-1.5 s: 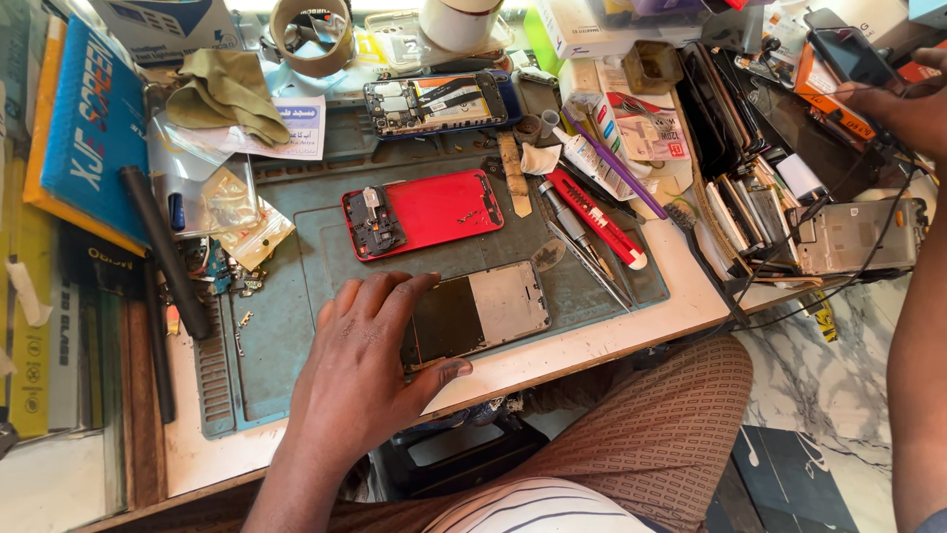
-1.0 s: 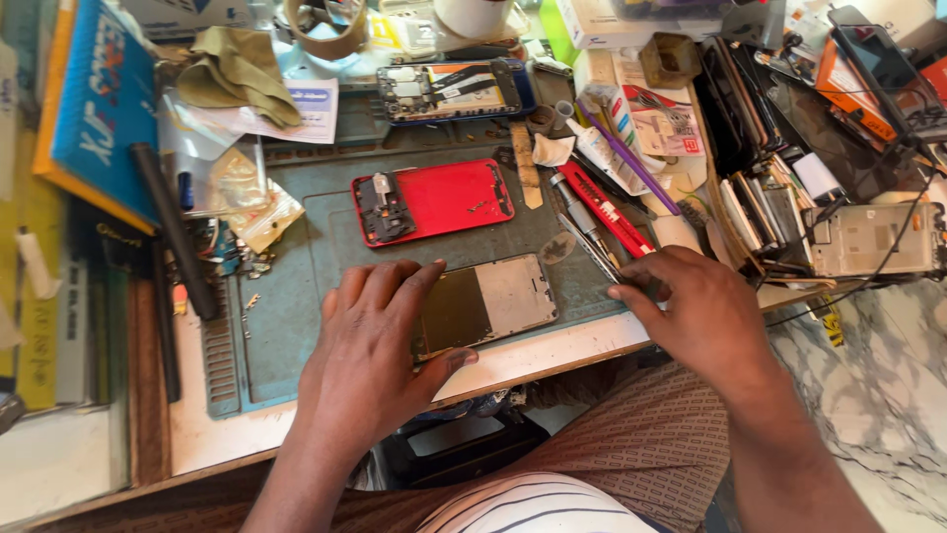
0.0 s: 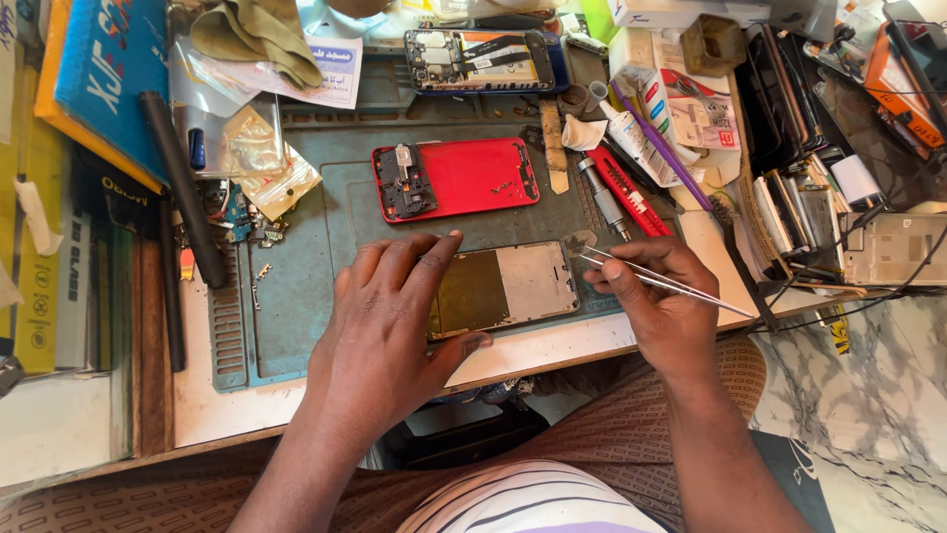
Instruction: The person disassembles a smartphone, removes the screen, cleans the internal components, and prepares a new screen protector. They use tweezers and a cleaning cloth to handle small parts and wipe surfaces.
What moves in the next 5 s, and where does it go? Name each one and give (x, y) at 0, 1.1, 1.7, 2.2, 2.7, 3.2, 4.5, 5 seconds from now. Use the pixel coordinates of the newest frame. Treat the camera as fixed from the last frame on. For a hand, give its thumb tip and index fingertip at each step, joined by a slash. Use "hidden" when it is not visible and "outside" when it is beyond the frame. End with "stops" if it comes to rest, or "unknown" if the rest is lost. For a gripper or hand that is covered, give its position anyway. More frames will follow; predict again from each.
metal tweezers: (666, 283) (646, 315) (649, 307) (654, 298) (652, 296) (639, 297) (656, 295) (653, 292)
left hand: (479, 343)/(451, 233) (480, 342)/(452, 249) stops
right hand: (611, 265)/(615, 251) (607, 297)/(607, 286) (606, 301)/(610, 290) (614, 291)/(613, 285) (606, 295)/(608, 286) (600, 295)/(601, 279) (616, 295)/(620, 284) (613, 293)/(617, 282)

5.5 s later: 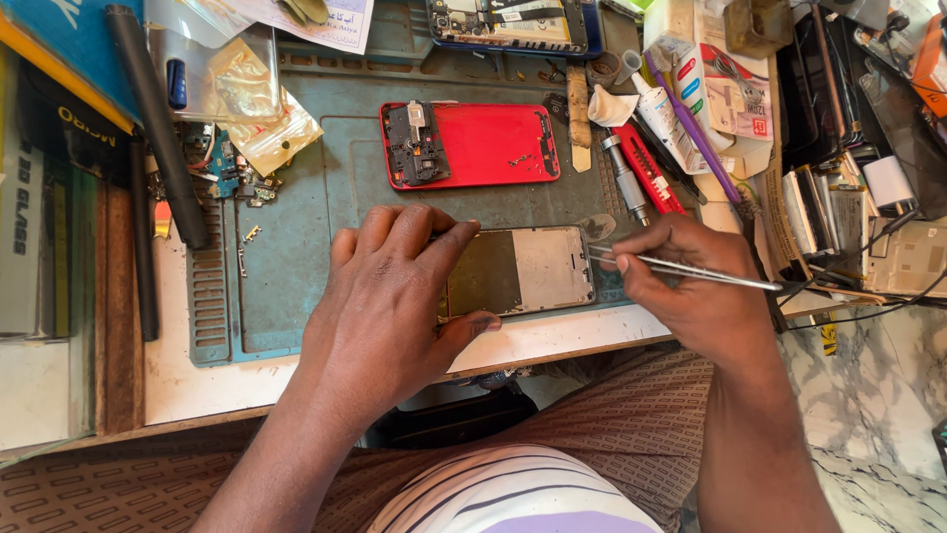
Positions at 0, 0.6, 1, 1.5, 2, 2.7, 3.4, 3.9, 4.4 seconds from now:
opened smartphone chassis with battery: (511, 271) (511, 269) (509, 271) (501, 272) (482, 273) (482, 285) (513, 275) stops
metal tweezers: (685, 269) (662, 251) (663, 245) (591, 249) (562, 244) (539, 247) (670, 238) (686, 282) (679, 335)
left hand: (488, 329)/(469, 222) (486, 329)/(468, 223) (483, 330)/(468, 224) (480, 331)/(470, 222) (480, 332)/(440, 166) (454, 346)/(419, 243) (457, 342)/(418, 240) (453, 345)/(424, 235) (453, 350)/(428, 232)
right hand: (619, 261)/(621, 250) (608, 233)/(616, 227) (604, 230)/(608, 219) (534, 241)/(541, 230) (498, 240)/(505, 226) (471, 243)/(478, 229) (606, 228)/(615, 225) (611, 287)/(622, 279) (613, 312)/(621, 300)

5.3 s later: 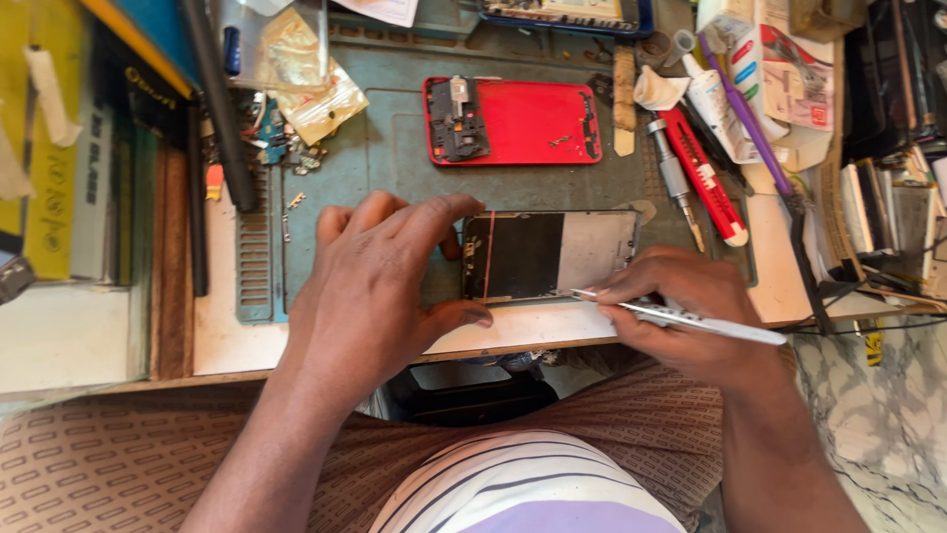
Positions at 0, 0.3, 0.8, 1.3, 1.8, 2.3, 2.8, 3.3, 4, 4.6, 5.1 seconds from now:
opened smartphone chassis with battery: (549, 255) (546, 253) (546, 255) (550, 254) (547, 252) (546, 247) (545, 250) (550, 251) (551, 251) (553, 253) (561, 238)
metal tweezers: (678, 317) (625, 319) (622, 321) (622, 323) (620, 320) (601, 316) (607, 315) (639, 326) (563, 346) (678, 276) (703, 272)
left hand: (484, 326)/(472, 204) (485, 328)/(470, 203) (486, 330)/(472, 206) (489, 328)/(476, 202) (481, 330)/(470, 199) (477, 332)/(470, 202) (476, 330)/(469, 199) (482, 329)/(474, 197) (482, 321)/(476, 197) (494, 323)/(476, 196) (483, 319)/(469, 169)
right hand: (603, 313)/(604, 294) (561, 318)/(565, 302) (551, 322)/(556, 305) (544, 319)/(548, 305) (546, 318)/(548, 303) (530, 319)/(535, 302) (540, 316)/(544, 299) (568, 323)/(566, 298) (530, 351)/(511, 333) (609, 275)/(640, 236) (631, 283)/(659, 236)

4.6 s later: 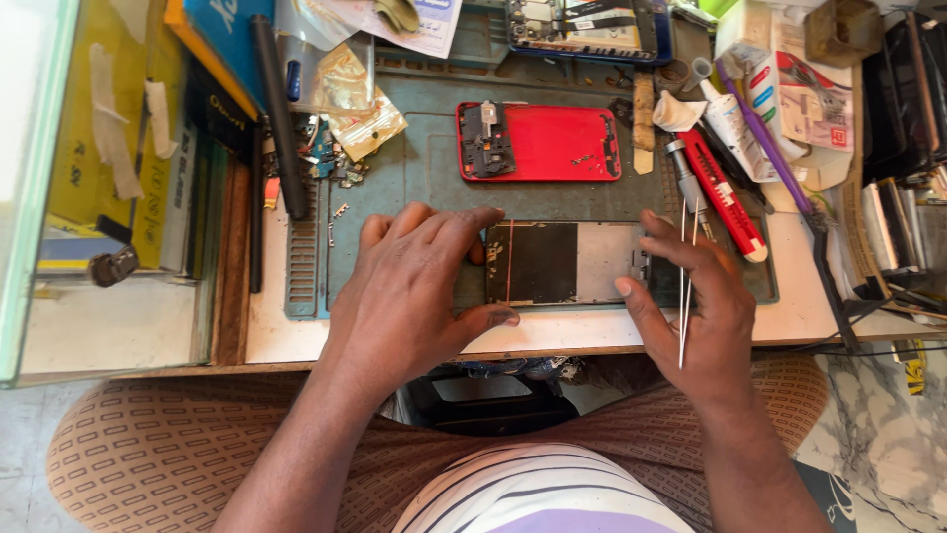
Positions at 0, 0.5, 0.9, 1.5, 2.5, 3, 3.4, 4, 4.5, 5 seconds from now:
opened smartphone chassis with battery: (565, 262) (563, 253) (621, 287) (595, 302) (584, 252) (576, 241) (572, 236) (559, 240) (564, 237) (556, 238)
metal tweezers: (687, 284) (708, 282) (817, 325) (806, 359) (725, 295) (708, 289) (693, 282) (677, 282) (673, 273) (666, 270)
left hand: (510, 325)/(493, 210) (502, 323)/(489, 187) (547, 329)/(525, 178) (531, 340)/(510, 179) (491, 259)/(497, 243) (474, 253)/(482, 229) (474, 253)/(481, 222) (472, 260)/(475, 224) (471, 257)/(477, 214) (465, 262)/(473, 220)
right hand: (621, 284)/(648, 246) (644, 293)/(668, 247) (715, 336)/(777, 289) (698, 367)/(776, 329) (681, 268)/(689, 230) (659, 277)/(674, 218) (627, 306)/(671, 211) (619, 312)/(665, 213) (616, 305)/(661, 206) (615, 301)/(644, 206)

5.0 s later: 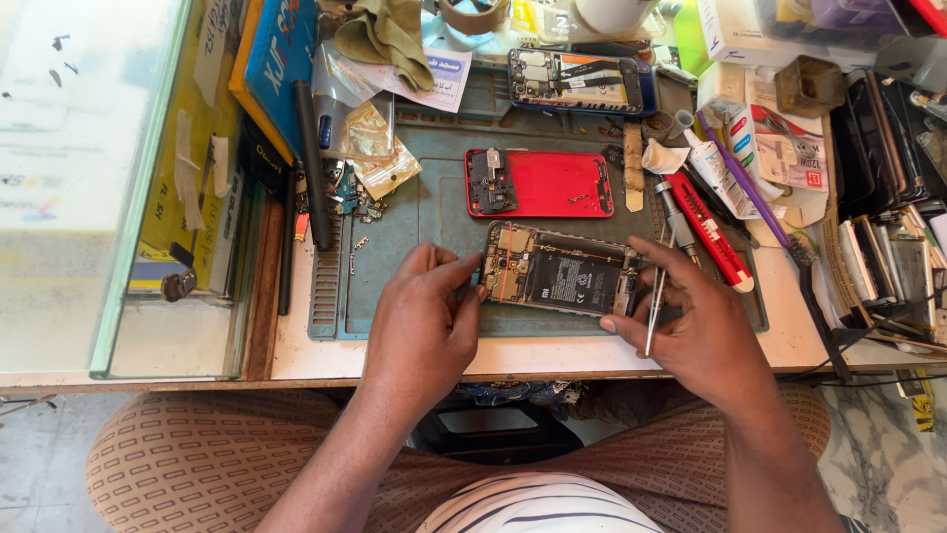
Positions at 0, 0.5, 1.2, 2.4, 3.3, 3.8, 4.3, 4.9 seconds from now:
metal tweezers: (657, 299) (641, 287) (671, 260) stops
small white cleaning cloth: (663, 157) (663, 157) (663, 157) (558, 322) (552, 339) (567, 438) (568, 483) (545, 432)
left hand: (472, 291)/(479, 255) (471, 290)/(477, 260) (473, 290)/(478, 255) (544, 345)/(542, 310) (535, 365)/(524, 355) (565, 493)/(549, 422) (572, 525)/(559, 503) (534, 466)/(537, 446)
right hand: (610, 328)/(632, 242) (600, 331)/(619, 248) (693, 276)/(651, 246) (572, 336)/(588, 321) (571, 351)/(568, 318) (569, 465)/(568, 438) (581, 515)/(577, 493) (567, 446)/(560, 419)

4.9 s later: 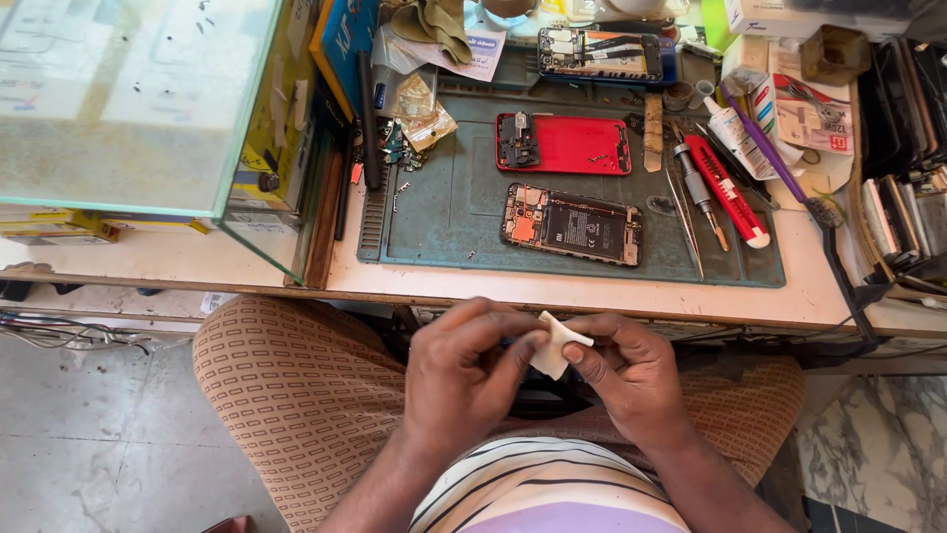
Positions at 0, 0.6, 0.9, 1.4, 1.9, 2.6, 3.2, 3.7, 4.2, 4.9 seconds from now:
opened smartphone chassis with battery: (571, 227) (571, 227) (571, 227) (571, 227) (557, 225) (546, 230) (542, 228) (543, 230) (543, 232) (549, 234)
small white cleaning cloth: (556, 345) (551, 337) (550, 331) (554, 322) (553, 200) (534, 198) (528, 205) (532, 204) (532, 202) (538, 194)
left hand: (537, 335)/(540, 318) (538, 332)/(537, 316) (542, 335)/(535, 330) (531, 327)/(547, 313) (529, 285)/(512, 221) (532, 276)/(511, 225) (534, 273)/(515, 223) (534, 273)/(516, 226) stops
right hand: (575, 356)/(570, 334) (558, 348)/(556, 318) (561, 334)/(569, 319) (537, 340)/(559, 305) (546, 204)/(547, 188) (520, 203)/(521, 183) (519, 209)/(517, 185) (520, 207)/(521, 185) (524, 207)/(525, 185) (529, 201)/(529, 183)

